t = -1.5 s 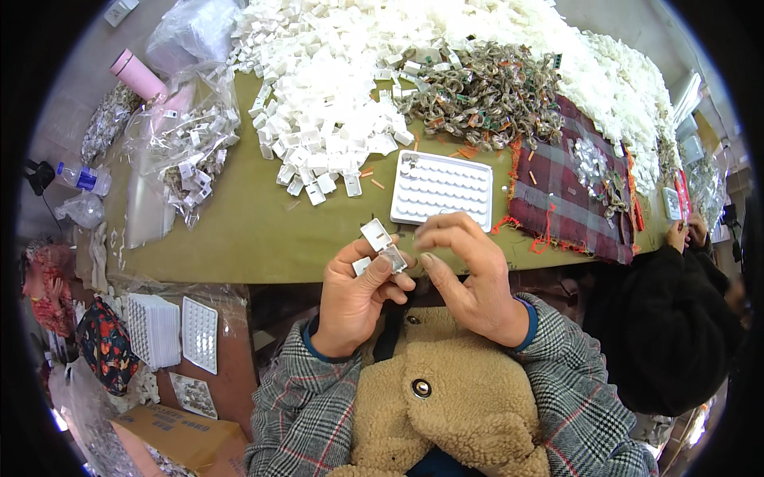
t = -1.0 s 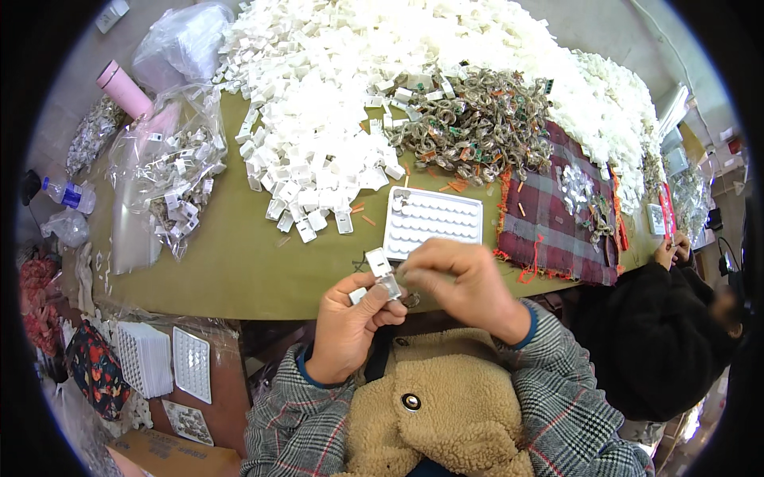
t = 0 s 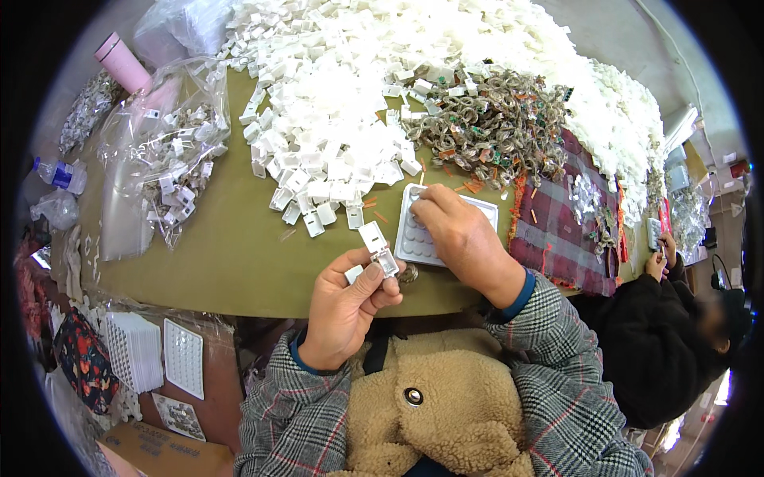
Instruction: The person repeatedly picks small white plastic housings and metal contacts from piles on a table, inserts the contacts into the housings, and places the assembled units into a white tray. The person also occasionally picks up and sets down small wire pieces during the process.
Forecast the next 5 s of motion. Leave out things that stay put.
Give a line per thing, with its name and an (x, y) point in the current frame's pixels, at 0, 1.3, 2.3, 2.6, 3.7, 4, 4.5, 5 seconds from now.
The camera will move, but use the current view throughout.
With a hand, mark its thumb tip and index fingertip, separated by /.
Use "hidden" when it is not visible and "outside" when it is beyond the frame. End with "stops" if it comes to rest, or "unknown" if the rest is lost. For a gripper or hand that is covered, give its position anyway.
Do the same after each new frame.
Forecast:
white hinged plastic housing: (380, 248) (386, 268) (392, 295) (400, 297) (491, 309) (471, 296) (448, 300) (422, 305)
small white plastic housing: (353, 274) (358, 282) (366, 314) (374, 322) (473, 304) (440, 301) (406, 324) (387, 313)
coiled wire with circuit board: (407, 273) (416, 295) (419, 326) (419, 335) (504, 317) hidden hidden hidden
left hand: (370, 263)/(383, 250) (384, 277)/(395, 269) (387, 305)/(399, 297) (403, 320)/(412, 312) (487, 296)/(493, 296) (459, 290)/(472, 280) (437, 320)/(446, 308) (418, 306)/(426, 292)
right hand: (431, 224)/(414, 207) (434, 199)/(423, 183) (408, 333)/(402, 311) (397, 308)/(398, 308) (556, 229)/(558, 225) (517, 274)/(514, 268) (461, 332)/(444, 316) (439, 311)/(438, 305)

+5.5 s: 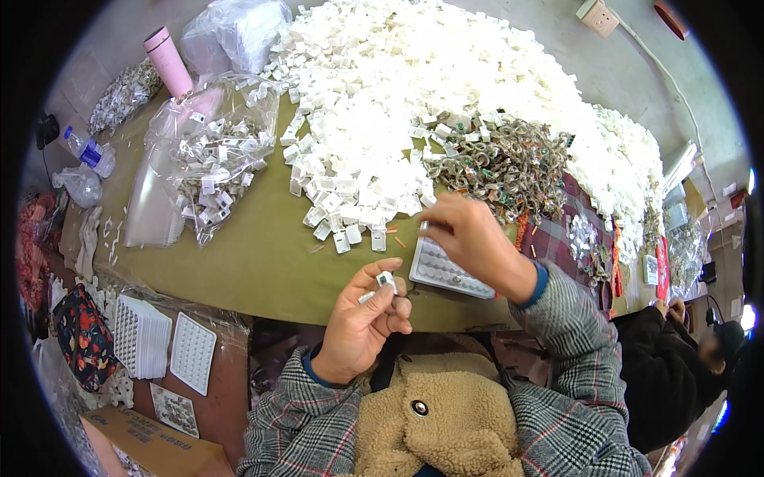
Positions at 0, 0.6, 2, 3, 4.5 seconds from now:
white hinged plastic housing: (386, 281) (407, 294) hidden hidden hidden
white hinged plastic housing: hidden hidden (396, 251) (402, 293) (421, 304)
small white plastic housing: (366, 297) (366, 299) hidden hidden (393, 319)
coiled wire with circuit board: hidden hidden (479, 106) (441, 296) (433, 319)
left hand: (385, 285)/(398, 271) (396, 289)/(409, 289) (381, 250)/(403, 250) (404, 303)/(410, 290) (420, 318)/(424, 300)
right hand: (429, 233)/(426, 222) (437, 307)/(435, 290) (494, 108)/(494, 119) (460, 300)/(457, 293) (443, 326)/(439, 317)

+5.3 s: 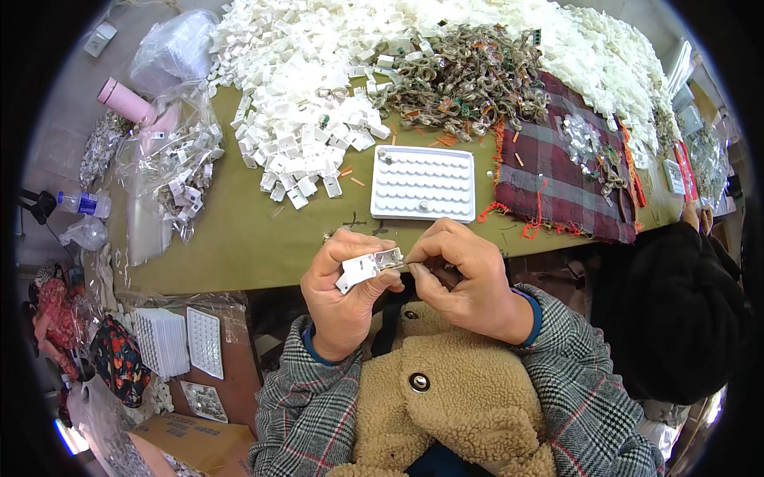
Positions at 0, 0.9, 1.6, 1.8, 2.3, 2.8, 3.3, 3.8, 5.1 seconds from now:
white hinged plastic housing: (374, 264) (342, 219) (335, 215) (335, 216) (341, 212) (358, 224) (370, 238) (372, 236) (362, 241)
small white plastic housing: (345, 283) (321, 248) (315, 241) (314, 242) (320, 242) (329, 260) (342, 271) (343, 267) (337, 260)
coiled wire with circuit board: (403, 266) (381, 232) (372, 234) (373, 235) (378, 229) (379, 249) (385, 257) (391, 266) (396, 252)
left hand: (396, 275)/(380, 258) (334, 229)/(352, 212) (328, 222)/(345, 208) (328, 223)/(345, 209) (333, 223)/(349, 206) (347, 242)/(362, 223) (361, 254)/(374, 239) stops
right hand: (416, 271)/(416, 258) (406, 167)/(402, 159) (409, 166)/(394, 156) (408, 168)/(396, 158) (413, 163)/(393, 153) (389, 233)/(380, 219) (390, 250)/(383, 238) (391, 246)/(371, 228) (433, 216)/(432, 204)

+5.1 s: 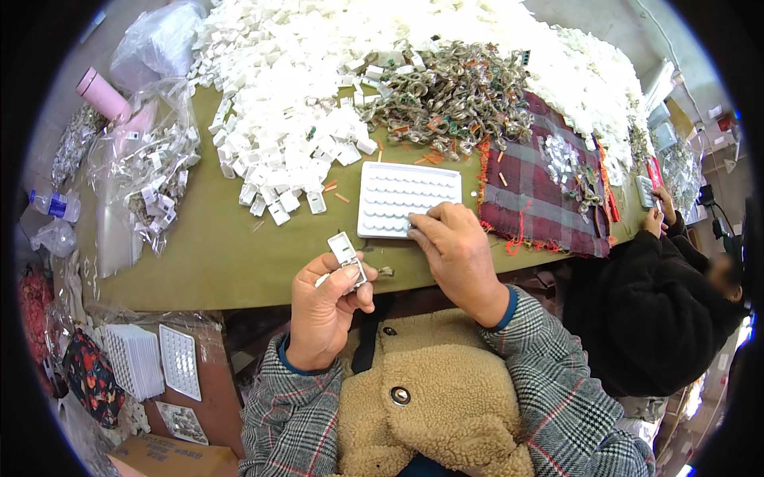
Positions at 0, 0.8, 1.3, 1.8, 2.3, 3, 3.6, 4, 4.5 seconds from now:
white hinged plastic housing: (347, 260) (353, 253) (379, 266) (368, 268) (373, 276) (399, 300) (434, 289) (416, 278) (392, 298)
small white plastic housing: (322, 280) (338, 287) (349, 292) (341, 294) (340, 294) (377, 289) (409, 284) (382, 285) (350, 307)
coiled wire with circuit board: (383, 272) (387, 269) (406, 293) (387, 294) hidden hidden (453, 304) (436, 293) hidden
left hand: (347, 268)/(357, 257) (352, 260)/(361, 244) (366, 280)/(381, 265) (359, 280)/(374, 272) (375, 288)/(383, 281) (380, 288)/(400, 293) (423, 281)/(429, 277) (400, 273)/(413, 264) (374, 294)/(391, 278)
right hand: (418, 235)/(418, 222) (507, 210)/(508, 199) (424, 281)/(424, 273) (385, 283)/(379, 273) (398, 267)/(390, 260) (419, 321)/(425, 307) (518, 201)/(518, 195) (515, 212)/(515, 211) (411, 291)/(411, 285)

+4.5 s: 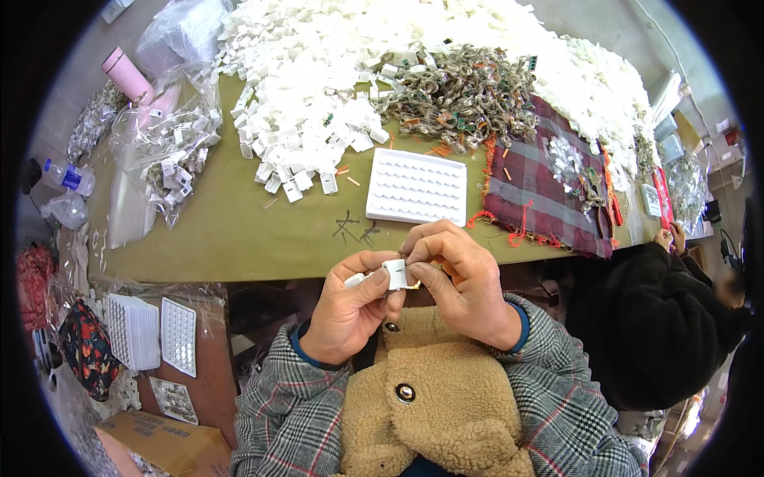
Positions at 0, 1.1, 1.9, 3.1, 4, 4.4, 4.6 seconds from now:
white hinged plastic housing: (395, 274) (158, 60) hidden hidden hidden hidden hidden
white hinged plastic housing: hidden hidden hidden (283, 135) (310, 159) (312, 180) (305, 192)
left hand: (378, 269)/(396, 256) (168, 79)/(164, 72) (146, 108)/(144, 104) (284, 116)/(277, 122) (309, 164)/(315, 163) (305, 183)/(319, 182) (292, 188)/(310, 179)
right hand: (415, 268)/(415, 261) (459, 243)/(462, 236) (505, 224)/(506, 221) (469, 204)/(468, 200) (323, 160)/(313, 150) (316, 167)/(325, 151) (322, 98)/(326, 89)

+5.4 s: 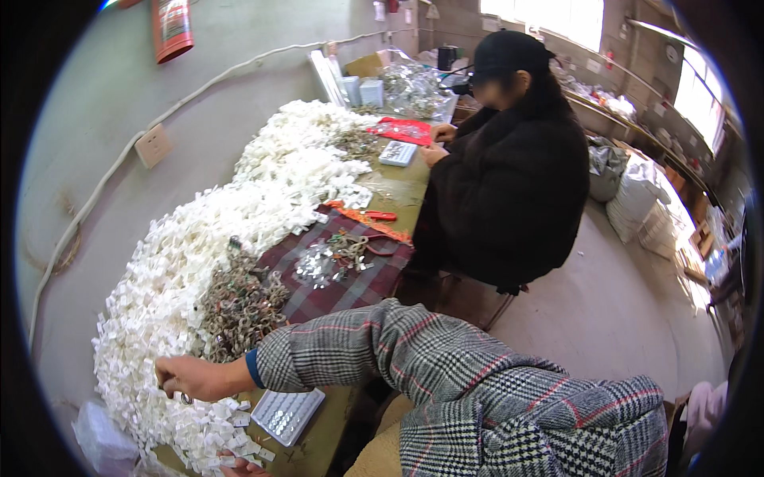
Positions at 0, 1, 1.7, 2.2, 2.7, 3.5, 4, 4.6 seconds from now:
white hinged plastic housing: hidden hidden hidden hidden hidden hidden (348, 413) (347, 439)
coiled wire with circuit board: (179, 395) (519, 135) hidden hidden hidden hidden (362, 412) (360, 430)
left hand: (217, 460)/(232, 457) (204, 442)/(217, 440) (281, 392)/(274, 381) (322, 394)/(313, 382) (361, 417)/(355, 403) (355, 376)/(344, 368) (349, 422)/(349, 407) (359, 438)/(351, 430)
right hand: (166, 391)/(167, 385) (536, 143)/(523, 134) (433, 268)/(432, 265) (339, 396)/(339, 394) (354, 409)/(357, 410) (376, 379)/(373, 378) (367, 409)/(363, 409) (382, 429)/(362, 429)

